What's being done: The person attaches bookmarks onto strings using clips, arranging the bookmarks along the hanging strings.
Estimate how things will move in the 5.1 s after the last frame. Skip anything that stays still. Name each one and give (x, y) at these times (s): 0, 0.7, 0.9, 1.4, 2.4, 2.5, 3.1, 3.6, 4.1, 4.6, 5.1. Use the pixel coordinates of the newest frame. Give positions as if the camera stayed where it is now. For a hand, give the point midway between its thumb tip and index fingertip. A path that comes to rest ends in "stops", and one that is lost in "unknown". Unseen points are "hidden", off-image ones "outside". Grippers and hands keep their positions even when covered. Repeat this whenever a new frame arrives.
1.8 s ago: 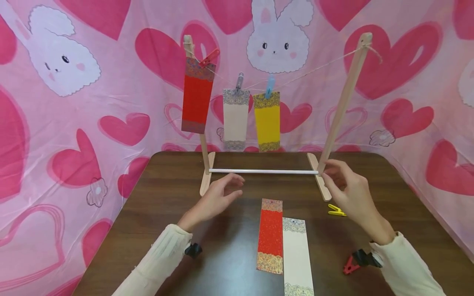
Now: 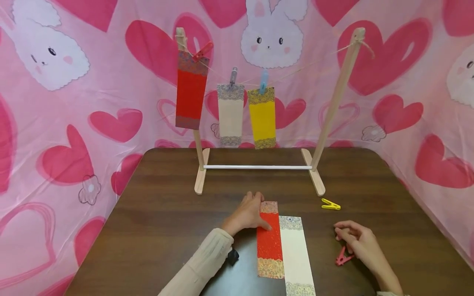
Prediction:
red bookmark with patterned ends: (270, 238) (275, 250) (271, 242) (264, 225) (253, 201) (253, 199) (259, 193) (262, 183) (264, 173) (272, 160) (275, 154)
red plastic clip: (343, 257) (343, 257) (342, 258) (337, 251) (333, 236) (332, 234) (345, 227) (362, 212) (367, 192) (359, 176) (345, 157)
left hand: (269, 217) (264, 220) (261, 212) (254, 197) (254, 174) (254, 173) (257, 171) (263, 161) (268, 149) (275, 136) (281, 127)
right hand: (338, 230) (341, 237) (342, 246) (342, 253) (342, 236) (342, 235) (349, 218) (364, 206) (372, 180) (358, 169) (346, 158)

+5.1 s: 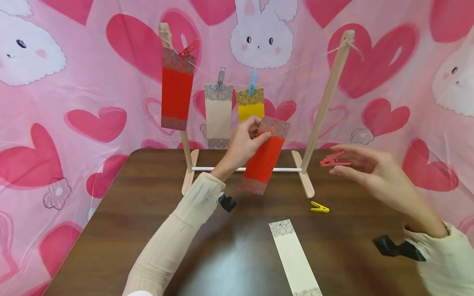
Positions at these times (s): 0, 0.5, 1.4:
red bookmark with patterned ends: (264, 157) (272, 145) (280, 130)
red plastic clip: (333, 161) (330, 116) (297, 62)
left hand: (270, 130) (280, 117) (282, 103)
right hand: (335, 162) (336, 107) (298, 49)

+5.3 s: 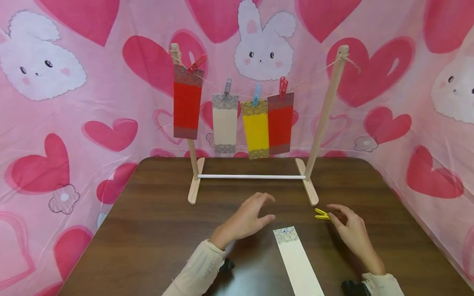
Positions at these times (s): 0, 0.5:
left hand: (275, 211) (293, 235)

